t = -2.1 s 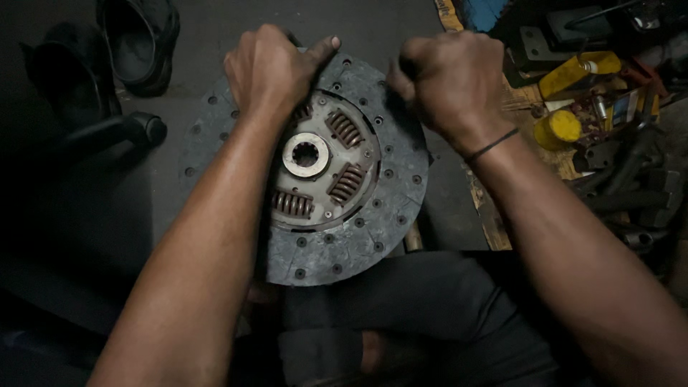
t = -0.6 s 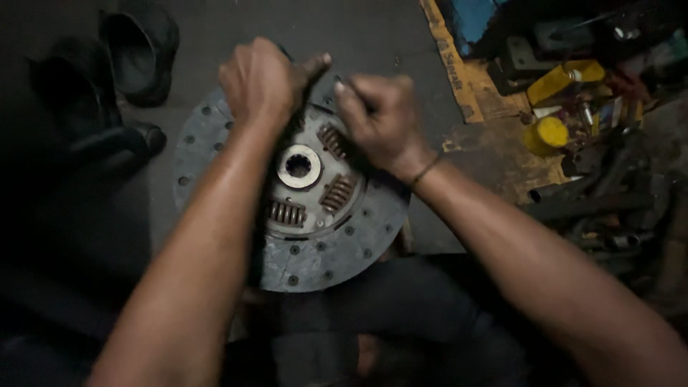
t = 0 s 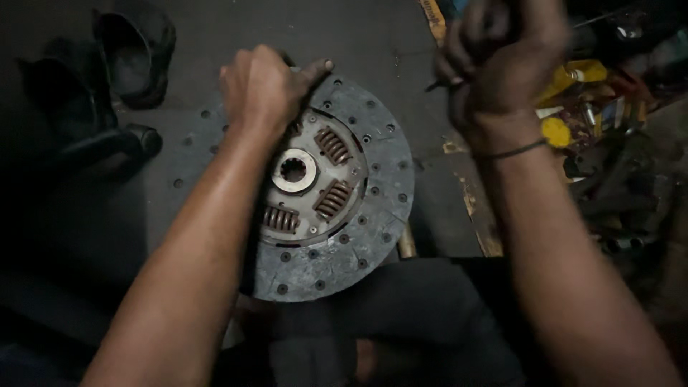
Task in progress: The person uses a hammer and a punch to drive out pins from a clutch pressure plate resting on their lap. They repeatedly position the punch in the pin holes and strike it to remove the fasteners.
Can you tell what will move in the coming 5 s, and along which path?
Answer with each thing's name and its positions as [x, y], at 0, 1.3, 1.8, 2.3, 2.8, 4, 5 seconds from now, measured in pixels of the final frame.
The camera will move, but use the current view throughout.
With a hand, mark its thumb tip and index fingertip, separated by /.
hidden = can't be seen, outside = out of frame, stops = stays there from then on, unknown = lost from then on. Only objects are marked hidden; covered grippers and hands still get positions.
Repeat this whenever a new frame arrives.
green-handled screwdriver: hidden hidden [190, 237] [135, 206] [364, 61] [324, 68] [393, 53]
wooden-handled hammer: [406, 239] [406, 239] [406, 239] [406, 239] [406, 239] [418, 161] [591, 87]
thin metal punch: [449, 77] [436, 104] [354, 110] [430, 155] [412, 223] stops
left hand: [327, 67]/[288, 90] [326, 71]/[291, 64] [182, 214]/[146, 211] [156, 207]/[104, 173] [360, 96]/[357, 39] [340, 83]/[311, 39] [395, 89]/[389, 58]
right hand: outside/[501, 51] [503, 21]/[478, 65] [392, 69]/[405, 78] [429, 160]/[434, 160] [397, 158]/[404, 153] [396, 150]/[396, 157] outside

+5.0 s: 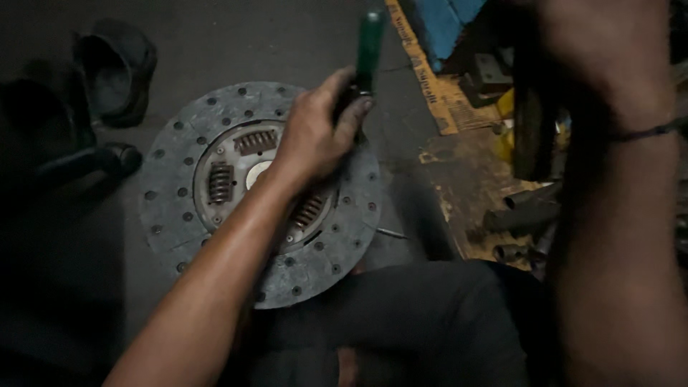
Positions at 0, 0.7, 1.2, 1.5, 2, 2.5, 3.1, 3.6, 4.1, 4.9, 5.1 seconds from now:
round clutch disc with springs: [267, 185] [267, 185] [267, 185] [267, 185] [267, 185] [267, 185] [282, 184] [272, 184] [273, 185] [274, 187] [275, 191]
green-handled screwdriver: [365, 70] [376, 79] [375, 80] [372, 81] [370, 78] [391, 88] [391, 116] [376, 164] [398, 123] [378, 100] [374, 115]
wooden-handled hammer: [532, 97] [484, 46] [479, 53] [476, 23] [437, 129] [408, 205] stops
left hand: [368, 104]/[362, 75] [375, 112]/[369, 93] [377, 110]/[370, 92] [378, 109]/[365, 85] [381, 108]/[366, 80] [390, 120]/[379, 96] [345, 101]/[299, 95] [313, 93]/[268, 109] [316, 95]/[271, 106] [315, 100]/[271, 108] [317, 105]/[273, 99]
right hand: [499, 1]/outside [488, 70]/outside [485, 82]/outside [478, 66]/outside [380, 150]/[395, 144] [383, 82]/[425, 73] [391, 118]/[421, 111] [386, 155]/[387, 159] [428, 102]/[437, 107] [379, 111]/[382, 90] [381, 112]/[397, 100]

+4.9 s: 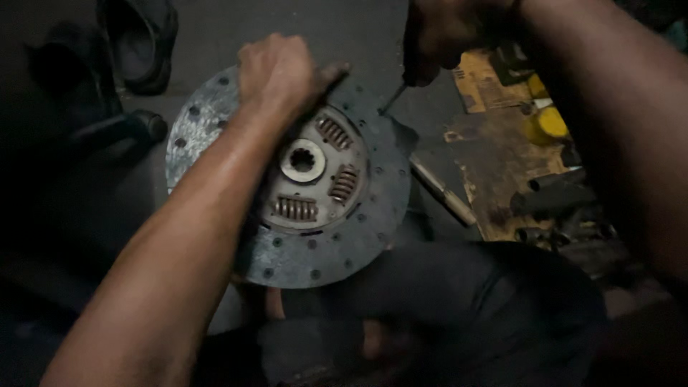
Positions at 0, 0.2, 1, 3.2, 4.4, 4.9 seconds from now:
green-handled screwdriver: [414, 73] [408, 89] [418, 95] [404, 31] [388, 31] [394, 44]
wooden-handled hammer: [435, 183] [435, 183] [435, 183] [435, 183] outside outside
left hand: [345, 71]/[298, 78] [346, 76]/[300, 69] [340, 79]/[293, 79] [413, 49]/[400, 39] [399, 51]/[382, 48] [403, 58]/[382, 63]
right hand: [415, 84]/[419, 62] [416, 86]/[433, 73] [433, 84]/[433, 78] [422, 29]/[440, 1] outside outside

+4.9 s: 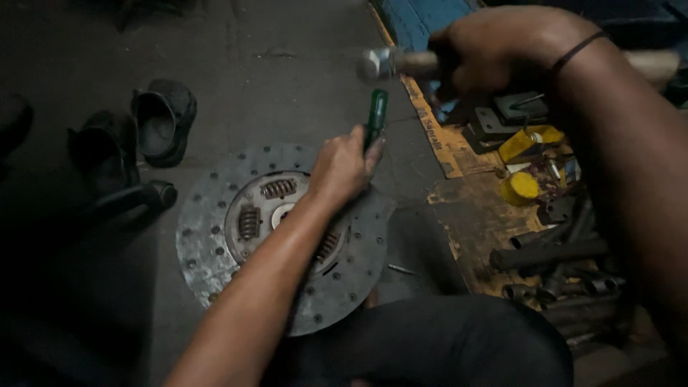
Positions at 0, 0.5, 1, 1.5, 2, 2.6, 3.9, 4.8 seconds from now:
round clutch disc with springs: [287, 223] [287, 223] [287, 223] [286, 227] [280, 228] [291, 234] [289, 232] [301, 194]
green-handled screwdriver: [373, 129] [364, 128] [366, 131] [371, 141] [346, 207] [481, 196] [398, 207] [423, 183]
wooden-handled hammer: [462, 65] [435, 217] [426, 243] stops
left hand: [381, 140]/[364, 143] [375, 136]/[356, 134] [376, 141]/[364, 138] [354, 152]/[330, 149] [339, 153]/[323, 152] [335, 143]/[314, 146] [235, 183]/[201, 185] [193, 238]/[200, 209]
right hand: [450, 93]/[442, 63] [416, 226]/[429, 215] [394, 77]/[377, 89] [378, 77]/[376, 103] [347, 174]/[348, 200] [560, 153]/[523, 187] [371, 215]/[388, 218] [410, 179]/[413, 164]

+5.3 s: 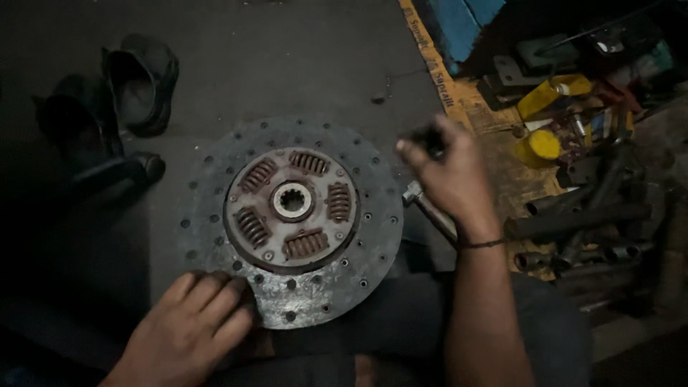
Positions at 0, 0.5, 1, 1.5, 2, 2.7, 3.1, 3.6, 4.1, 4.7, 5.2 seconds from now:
round clutch disc with springs: [292, 201] [292, 201] [293, 202] [294, 204] [287, 214] [286, 223] [296, 199] [305, 194] [269, 178] [269, 194] [269, 192]
green-handled screwdriver: [428, 143] [453, 164] [480, 156] [415, 199] [389, 216] stops
small metal nut: [377, 99] [377, 99] [377, 99] [377, 99] [377, 99] [407, 103] [414, 139] hidden hidden hidden hidden
left hand: [232, 335]/[243, 307] [262, 315]/[237, 260] [278, 194]/[238, 158] [302, 188]/[275, 149] [340, 222]/[317, 155] [347, 216]/[319, 151] [279, 168]/[249, 130] [202, 177]/[223, 192] [140, 176]/[181, 162] [158, 189]/[180, 179] [160, 188]/[180, 178]
right hand: [404, 142]/[413, 135] [535, 92]/[495, 123] [563, 103]/[533, 118] [379, 155]/[386, 165] [404, 114]/[411, 90] [412, 128]/[414, 113] [427, 115]/[416, 128] [401, 161]/[404, 175] [395, 138]/[386, 128] [364, 159]/[379, 145] [371, 168]/[374, 146]

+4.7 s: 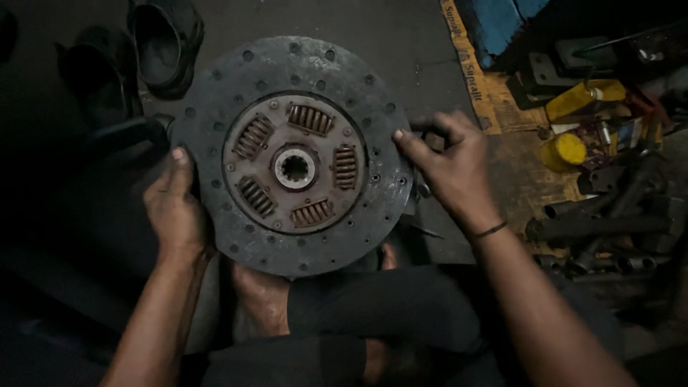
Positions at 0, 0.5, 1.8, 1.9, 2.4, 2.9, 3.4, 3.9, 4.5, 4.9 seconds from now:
round clutch disc with springs: [295, 168] [295, 166] [265, 198] [266, 199] [273, 192] [274, 191] [268, 181] stops
wooden-handled hammer: [432, 199] [432, 199] [432, 199] [432, 199] [432, 199] [432, 199] [432, 199] [446, 201] [463, 203] [467, 219]
left hand: [180, 150]/[200, 143] [181, 150]/[200, 143] [148, 148]/[172, 172] [148, 151]/[164, 175] [163, 152]/[167, 174] [164, 144]/[178, 157] [170, 126]/[173, 134] [342, 141]/[332, 121] [350, 151]/[347, 129] [347, 150]/[349, 134]
right hand: [396, 141]/[412, 129] [404, 152]/[408, 129] [406, 153]/[411, 139] [398, 161]/[408, 165] [371, 174]/[399, 177] [368, 174]/[381, 141] [366, 177]/[382, 144] [373, 178]/[382, 148] [420, 206]/[426, 206] [429, 225]/[434, 220]

